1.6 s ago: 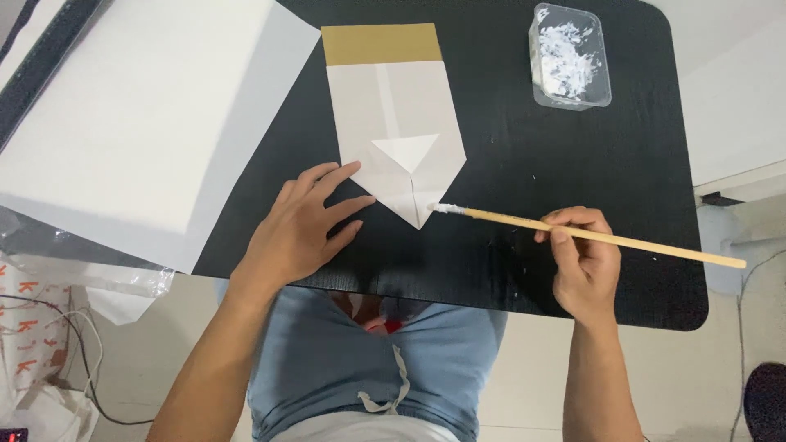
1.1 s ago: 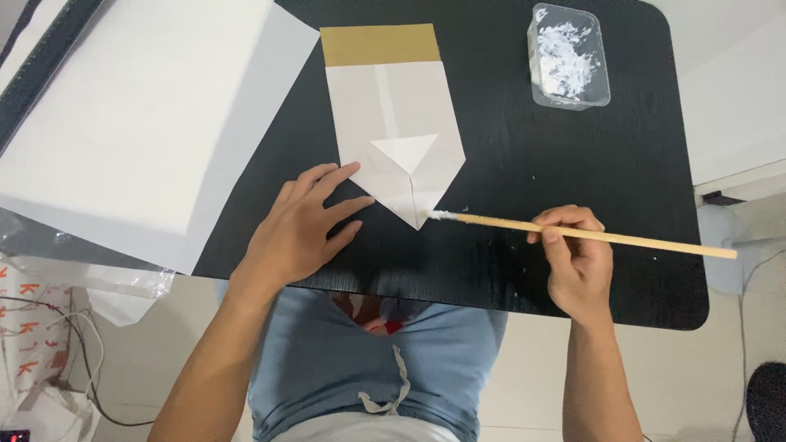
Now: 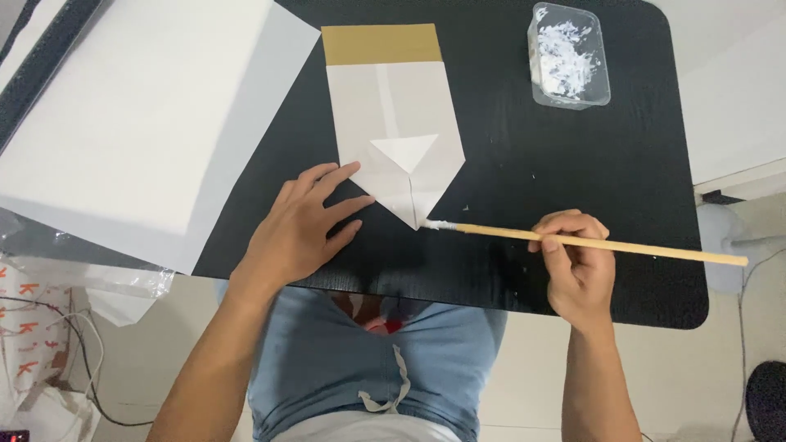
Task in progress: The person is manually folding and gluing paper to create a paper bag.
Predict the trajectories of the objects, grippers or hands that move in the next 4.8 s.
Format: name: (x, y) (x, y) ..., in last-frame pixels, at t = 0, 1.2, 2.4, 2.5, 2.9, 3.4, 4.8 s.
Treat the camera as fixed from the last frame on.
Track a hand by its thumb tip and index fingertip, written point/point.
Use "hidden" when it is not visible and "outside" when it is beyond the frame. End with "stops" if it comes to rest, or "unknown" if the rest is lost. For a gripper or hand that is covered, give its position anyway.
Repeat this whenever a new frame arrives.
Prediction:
long wooden glue brush: (585, 242) (580, 228) (578, 222) (575, 219) (547, 218) (559, 232) (602, 246)
right hand: (546, 229)/(539, 235) (524, 218)/(516, 216) (517, 203)/(507, 203) (513, 205)/(503, 201) (492, 206)/(475, 203) (495, 216)/(482, 214) (521, 221)/(518, 227)

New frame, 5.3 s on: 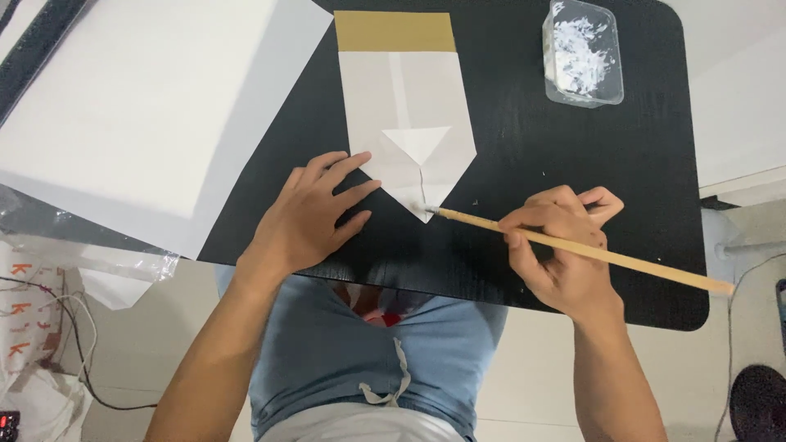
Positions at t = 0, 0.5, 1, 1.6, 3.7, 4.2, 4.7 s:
white paper bag with mustard band: (403, 107) (403, 107) (403, 107) (403, 107) (403, 107) (400, 109) (406, 159)
long wooden glue brush: (580, 248) (571, 239) (584, 239) (586, 249) (648, 138) stops
right hand: (512, 222)/(505, 226) (506, 215)/(501, 220) (512, 215)/(499, 211) (511, 226)/(501, 232) (755, 162)/(756, 139) unknown

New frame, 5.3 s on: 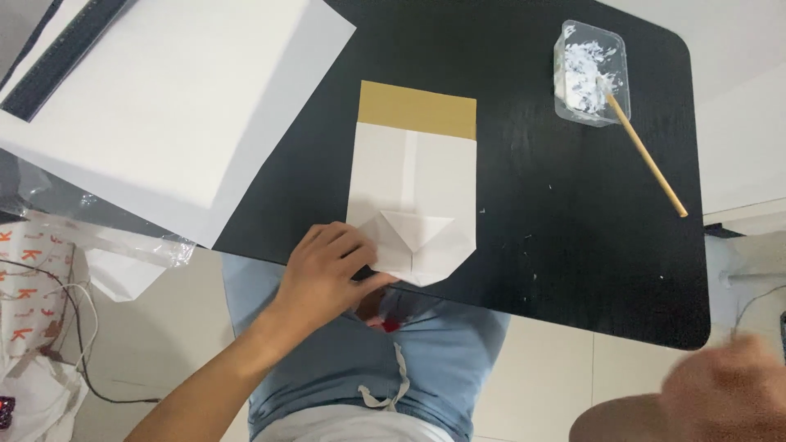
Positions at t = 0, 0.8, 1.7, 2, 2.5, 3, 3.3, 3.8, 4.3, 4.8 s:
white paper bag with mustard band: (414, 179) (411, 153) (408, 143) (407, 144) (407, 142) (411, 152) (408, 146) (405, 143) (405, 141) (402, 171)
left hand: (392, 275)/(369, 260) (395, 221)/(384, 216) (395, 212)/(416, 190) (392, 206)/(415, 193) (392, 208)/(415, 195) (393, 261)/(403, 243) (412, 269)/(412, 235) (411, 199)/(397, 166) (400, 215)/(402, 200) (385, 307)/(402, 247)
right hand: (745, 371)/(728, 378) (397, 296)/(416, 234) (404, 286)/(438, 226) (403, 269)/(424, 214) (393, 256)/(410, 204) (406, 267)/(416, 217) (422, 273)/(428, 227) (421, 206)/(416, 167) (434, 216)/(429, 189) (410, 323)/(434, 238)

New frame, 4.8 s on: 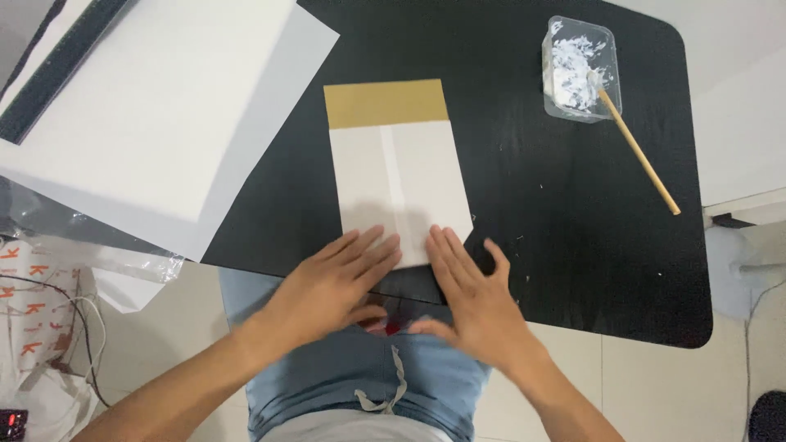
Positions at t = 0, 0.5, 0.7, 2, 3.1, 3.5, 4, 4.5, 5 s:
white paper bag with mustard band: (397, 176) (405, 221) (417, 210) (425, 196) (309, 239) (297, 255) (286, 259) (312, 238) (382, 203)
left hand: (382, 312)/(397, 252) (394, 319)/(407, 303) (399, 293)/(410, 284) (422, 318)/(423, 299) (212, 154)/(199, 161) (178, 157)/(167, 178) (159, 156)/(144, 179) (204, 133)/(192, 150) (372, 97)/(372, 87)
right hand: (408, 328)/(430, 242) (455, 309)/(439, 303) (475, 288)/(464, 282) (464, 269)/(449, 246) (411, 328)/(409, 313) (400, 351)/(395, 332) (393, 363)/(390, 342) (413, 340)/(413, 327) (460, 253)/(478, 205)

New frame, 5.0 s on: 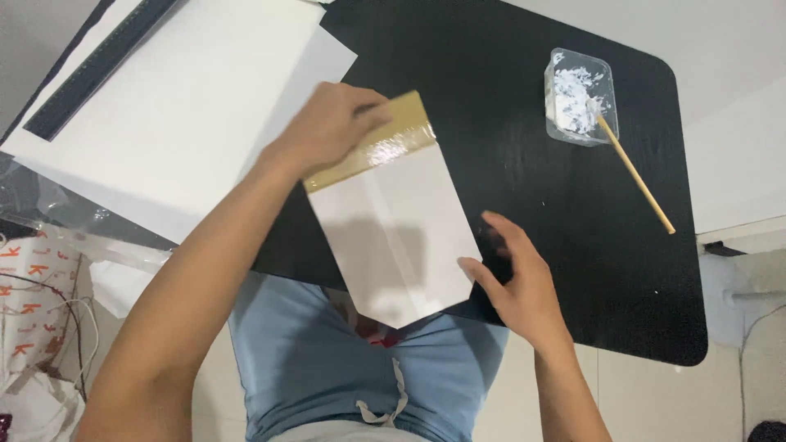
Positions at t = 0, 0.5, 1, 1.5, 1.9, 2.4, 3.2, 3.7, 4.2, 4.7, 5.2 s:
white paper bag with mustard band: (388, 215) (394, 229) stops
left hand: (382, 116)/(381, 107) (376, 187)/(373, 182) (380, 198)/(375, 183) (379, 182)/(381, 177) (381, 175)/(386, 175) (382, 172)/(390, 171) (380, 173)/(386, 173) (377, 177)/(383, 171) stops
right hand: (462, 265)/(481, 219) (437, 250)/(445, 218) (438, 251)/(448, 217) (439, 249)/(450, 215) (440, 248)/(449, 214) (440, 249)/(451, 215) (445, 247)/(452, 213) (447, 245)/(453, 210) stops

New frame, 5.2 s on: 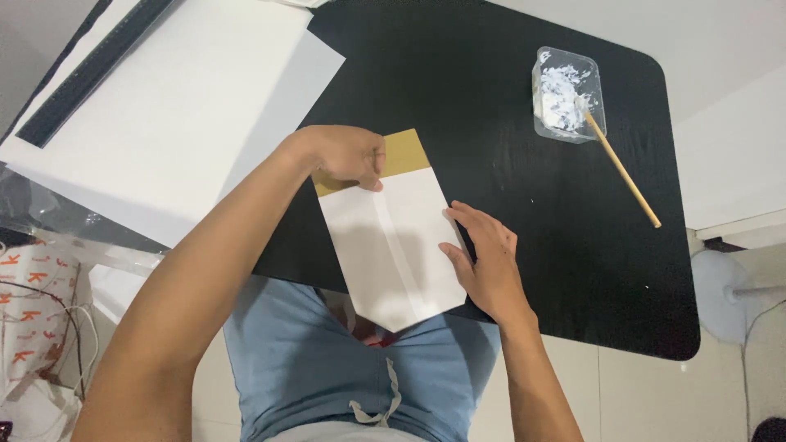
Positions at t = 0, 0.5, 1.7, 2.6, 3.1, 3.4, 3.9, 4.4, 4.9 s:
left hand: (371, 185)/(374, 176) (373, 188)/(376, 176) (378, 193)/(383, 180) (376, 201)/(382, 188) (374, 201)/(380, 191) (375, 200)/(380, 191) (367, 207)/(379, 214) (370, 205)/(366, 205) (372, 204)/(363, 197)
right hand: (440, 244)/(446, 212) (442, 244)/(447, 211) (442, 243)/(446, 212) (444, 249)/(445, 218) (444, 247)/(445, 218) (446, 248)/(445, 219) (444, 248)/(444, 225) (447, 245)/(441, 225) (449, 247)/(436, 230)

